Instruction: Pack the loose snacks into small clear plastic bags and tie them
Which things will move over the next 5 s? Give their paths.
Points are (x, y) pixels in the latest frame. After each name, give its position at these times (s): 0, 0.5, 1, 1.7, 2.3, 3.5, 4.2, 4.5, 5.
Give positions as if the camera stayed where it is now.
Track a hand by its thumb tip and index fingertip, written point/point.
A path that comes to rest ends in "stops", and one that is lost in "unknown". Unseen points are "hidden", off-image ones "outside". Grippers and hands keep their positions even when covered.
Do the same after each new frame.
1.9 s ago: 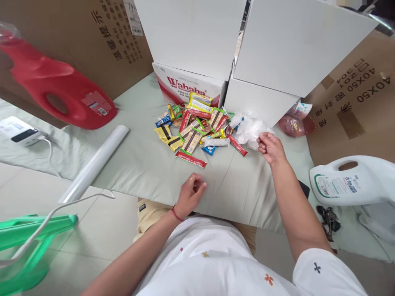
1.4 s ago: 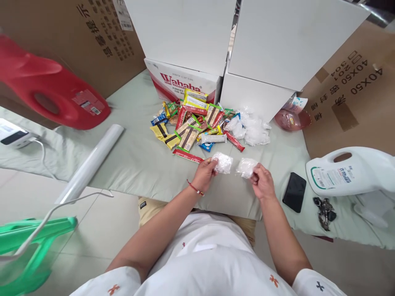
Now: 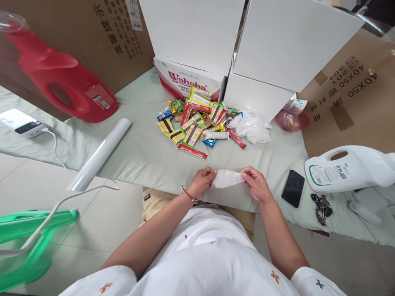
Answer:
clear plastic wrap sheet: (227, 178) (225, 181) (229, 170) (240, 168) (229, 174) (224, 178) (224, 183) (229, 181) (229, 179)
left hand: (221, 170)/(214, 177) (216, 164)/(214, 172) (217, 166)/(212, 169) (216, 155)/(211, 162) (224, 184)/(223, 180) (201, 176)/(201, 166) (198, 155)/(196, 156) (212, 175)/(218, 167) (211, 191)/(214, 167)
right hand: (241, 174)/(241, 176) (234, 176)/(230, 176) (245, 166)/(245, 169) (263, 163)/(262, 165) (244, 163)/(232, 174) (242, 181)/(242, 183) (246, 177)/(254, 165) (242, 165)/(241, 168) (229, 140)/(226, 133)

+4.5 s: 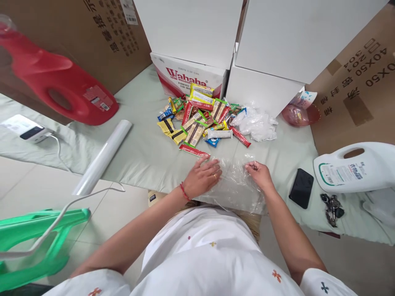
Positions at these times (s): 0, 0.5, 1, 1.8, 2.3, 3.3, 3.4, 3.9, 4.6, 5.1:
white snack stick: (220, 134) (218, 133) (224, 147) (233, 170) (231, 174) stops
yellow snack stick: (218, 127) (218, 127) (220, 145) (223, 173) (230, 180) stops
red snack stick: (241, 137) (241, 137) (241, 137) (241, 137) (241, 137) (233, 131) (236, 133) (244, 146) (232, 168) (230, 170)
left hand: (216, 177)/(221, 168) (214, 192)/(217, 167) (212, 195)/(217, 167) (206, 196)/(212, 164) (205, 196)/(213, 164) (204, 195)/(210, 164) (204, 195)/(210, 164) (205, 194)/(210, 164) (217, 162)/(218, 147) (213, 190)/(222, 186)
right hand: (246, 165)/(246, 168) (232, 139)/(228, 131) (215, 125)/(213, 125) (235, 179)/(231, 170) (236, 182)/(230, 173) (234, 133)/(237, 130) (238, 139)/(242, 136) (249, 152)/(245, 146) (235, 157)/(232, 154) (245, 185)/(241, 181)

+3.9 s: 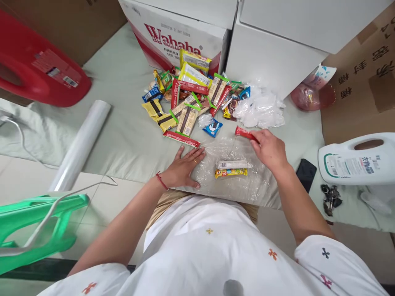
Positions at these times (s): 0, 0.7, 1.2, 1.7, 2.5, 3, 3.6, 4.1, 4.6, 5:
clear plastic wrap sheet: (233, 170) (235, 171) (231, 172) (231, 175) (230, 168) (234, 167) (238, 167) (242, 170) (229, 164) (229, 163)
yellow snack stick: (231, 173) (231, 173) (229, 175) (229, 175) (229, 173) (217, 177) (234, 173) (235, 176) (232, 176) (230, 176)
red snack stick: (246, 134) (231, 158) (229, 160) (230, 160) (228, 157) (235, 157) (230, 158) (235, 160) (228, 158) (228, 157)
left hand: (202, 186)/(207, 153) (214, 153)/(216, 136) (210, 183)/(220, 178) (210, 185)/(221, 182) (206, 165)/(202, 165) (214, 164)/(207, 167) (224, 171)/(228, 164) (226, 171)/(229, 167) (224, 173)/(231, 167) (228, 174)/(237, 163)
right hand: (251, 142)/(247, 134) (235, 146)/(231, 142) (245, 178)/(241, 173) (246, 178)/(241, 177) (246, 154)/(244, 151) (218, 171)/(214, 164) (256, 159)/(261, 157) (254, 162)/(255, 164) (229, 172)/(227, 160) (226, 174)/(227, 162)

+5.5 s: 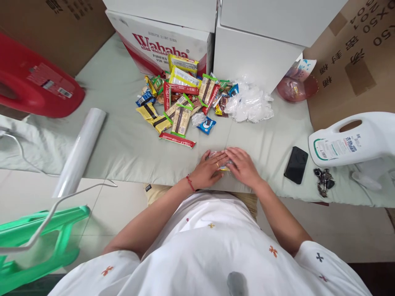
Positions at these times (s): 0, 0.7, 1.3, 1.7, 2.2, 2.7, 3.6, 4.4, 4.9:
clear plastic wrap sheet: (223, 160) (222, 160) (219, 160) (222, 155) (219, 161) (229, 165) (299, 72) (295, 80) (295, 80)
white snack stick: hidden hidden hidden (222, 155) (219, 162) (229, 165) hidden hidden hidden
yellow snack stick: (224, 169) (221, 168) (222, 167) (229, 151) (225, 156) (234, 160) (299, 79) (296, 83) (296, 83)
red snack stick: hidden hidden hidden (217, 158) (214, 167) (223, 169) hidden hidden hidden
clear plastic wrap sheet: hidden hidden hidden hidden hidden hidden hidden (220, 144) (194, 145)
left hand: (223, 172)/(230, 158) (219, 164)/(224, 152) (219, 163)/(217, 144) (210, 150)/(213, 145) (220, 149)/(224, 148) (227, 151)/(226, 147) (181, 171)/(182, 170) (214, 152)/(211, 147) (190, 144)/(186, 149)
right hand: (231, 163)/(226, 152) (224, 163)/(222, 150) (220, 169)/(216, 154) (231, 150)/(222, 155) (222, 165)/(222, 165) (230, 166)/(228, 163) (313, 52)/(304, 67) (225, 143)/(228, 148) (260, 153)/(262, 155)

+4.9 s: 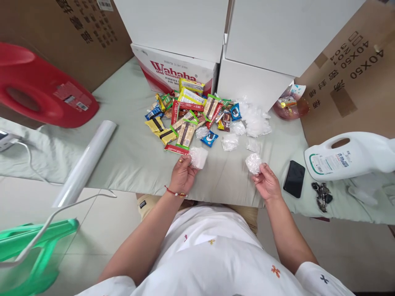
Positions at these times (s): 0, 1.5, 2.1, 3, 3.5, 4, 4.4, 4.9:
clear plastic wrap sheet: (198, 157) (225, 170) (222, 176) (218, 176) (230, 171) (228, 168) (225, 178) (221, 174)
folded clear plastic piece: (254, 163) (239, 128) stops
left hand: (194, 156)/(190, 161) (225, 171)/(219, 176) (228, 178)/(226, 179) (222, 167)/(220, 174) (226, 172)/(227, 173) (214, 165)/(216, 168) (213, 163)/(215, 164) (210, 165)/(215, 163)
right hand: (260, 165)/(262, 168) (230, 170)/(227, 171) (230, 175)/(227, 175) (237, 162)/(229, 161) (240, 163)/(233, 162) (240, 171)/(240, 172) (251, 166)/(238, 170) (247, 161)/(240, 167)

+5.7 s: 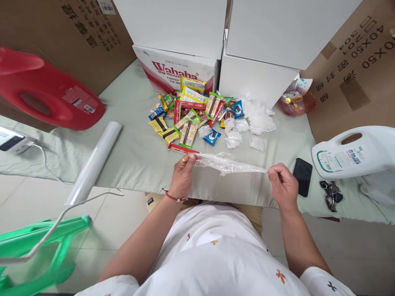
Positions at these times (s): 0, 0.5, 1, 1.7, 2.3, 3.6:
clear plastic wrap sheet: (227, 165) (227, 185) (236, 168) (235, 171) (223, 158) (220, 168)
left hand: (195, 154)/(198, 158) (220, 163)/(223, 166) (201, 159)/(219, 155) (215, 156)/(210, 169) (205, 150)/(205, 158) (202, 151)/(204, 161)
right hand: (269, 171)/(268, 176) (271, 161)/(256, 157) (247, 168)/(243, 168) (255, 166)/(255, 171) (240, 159)/(233, 161) (235, 159)/(233, 165)

